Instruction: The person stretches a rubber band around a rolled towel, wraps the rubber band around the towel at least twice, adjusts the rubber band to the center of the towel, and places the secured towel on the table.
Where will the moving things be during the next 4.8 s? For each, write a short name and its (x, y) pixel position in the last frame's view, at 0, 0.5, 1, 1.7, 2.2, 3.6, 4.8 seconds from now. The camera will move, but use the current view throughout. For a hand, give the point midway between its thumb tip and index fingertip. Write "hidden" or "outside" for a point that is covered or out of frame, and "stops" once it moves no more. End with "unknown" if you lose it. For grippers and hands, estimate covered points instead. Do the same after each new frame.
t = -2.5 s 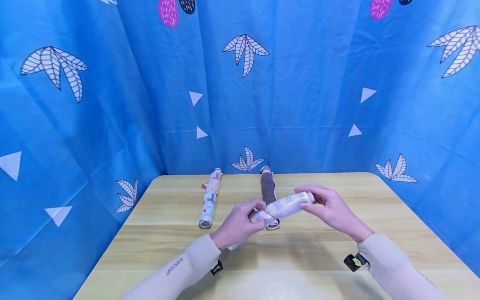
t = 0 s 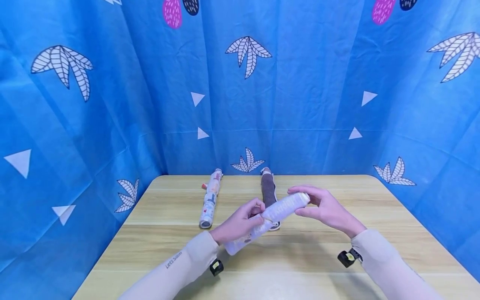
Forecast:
lavender patterned rolled towel: (268, 220) (268, 217) (272, 214) (270, 215) (269, 214) (238, 203) (230, 197)
left hand: (261, 217) (268, 222) (266, 224) (260, 226) (263, 221) (236, 195) (224, 185)

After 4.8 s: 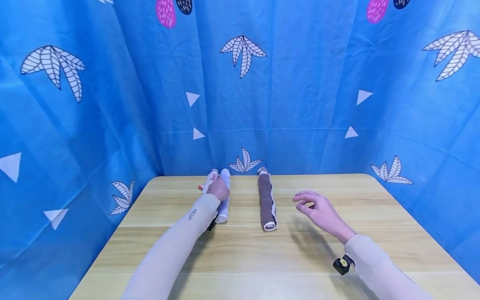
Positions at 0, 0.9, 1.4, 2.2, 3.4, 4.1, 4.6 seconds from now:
brown rolled towel with white trim: (266, 199) (266, 199) (266, 199) (267, 199) (258, 202) (260, 203) (257, 211)
left hand: (220, 186) (225, 185) (248, 183) (266, 185) (268, 183) (269, 201) (266, 210)
right hand: (292, 205) (298, 208) (305, 212) (307, 218) (316, 209) (321, 210) (323, 213)

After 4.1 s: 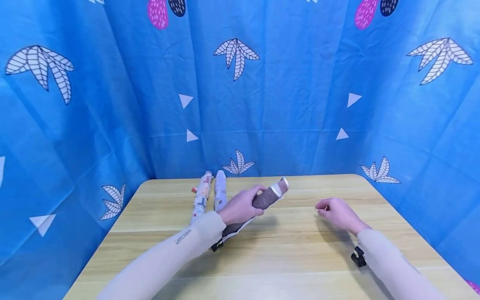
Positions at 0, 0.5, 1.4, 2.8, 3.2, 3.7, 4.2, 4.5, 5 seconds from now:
brown rolled towel with white trim: (257, 205) (254, 213) (252, 218) (250, 221) (249, 221) (249, 221) (252, 223) (258, 222) (263, 223)
thin tan rubber band: hidden hidden hidden (294, 213) (292, 214) (291, 212) (282, 212) (276, 216) (272, 220)
left hand: (264, 202) (261, 212) (258, 217) (255, 221) (255, 221) (258, 221) (261, 224) (266, 220) (270, 221)
right hand: (315, 211) (317, 214) (308, 208) (291, 209) (287, 216) (283, 213) (272, 216) (265, 221) (264, 221)

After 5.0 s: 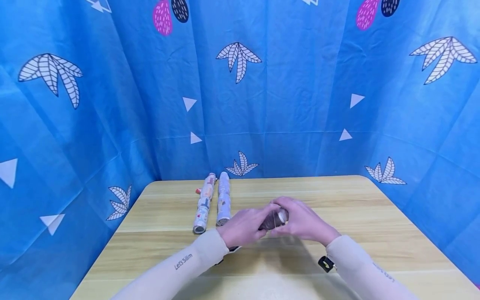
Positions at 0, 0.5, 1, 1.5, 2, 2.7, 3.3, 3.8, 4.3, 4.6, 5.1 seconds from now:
brown rolled towel with white trim: (265, 223) (262, 224) (249, 231) (250, 230) (254, 239) (249, 242) (259, 219) (262, 217) stops
thin tan rubber band: (275, 220) (267, 216) (261, 212) (259, 206) (262, 213) (266, 217) (268, 217) (265, 213) stops
left hand: (272, 222) (269, 228) (258, 214) (257, 204) (261, 214) (264, 221) (263, 218) (266, 216) (265, 222) (266, 226) (258, 223)
right hand: (266, 222) (265, 223) (270, 217) (270, 225) (286, 190) (263, 211) (268, 220) (269, 213) (271, 210) (271, 209) (276, 208)

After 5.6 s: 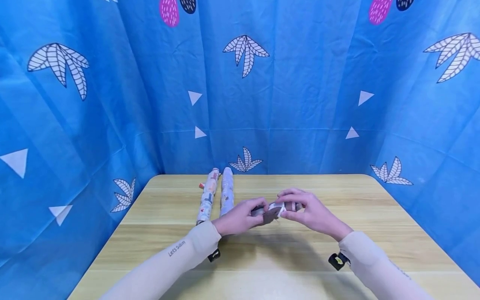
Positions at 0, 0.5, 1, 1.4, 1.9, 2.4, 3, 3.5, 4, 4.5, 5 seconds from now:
left hand: (263, 217) (268, 215) (272, 218) (269, 223) (271, 220) (271, 218) (267, 222) (264, 228) (261, 214) (268, 218) (272, 221)

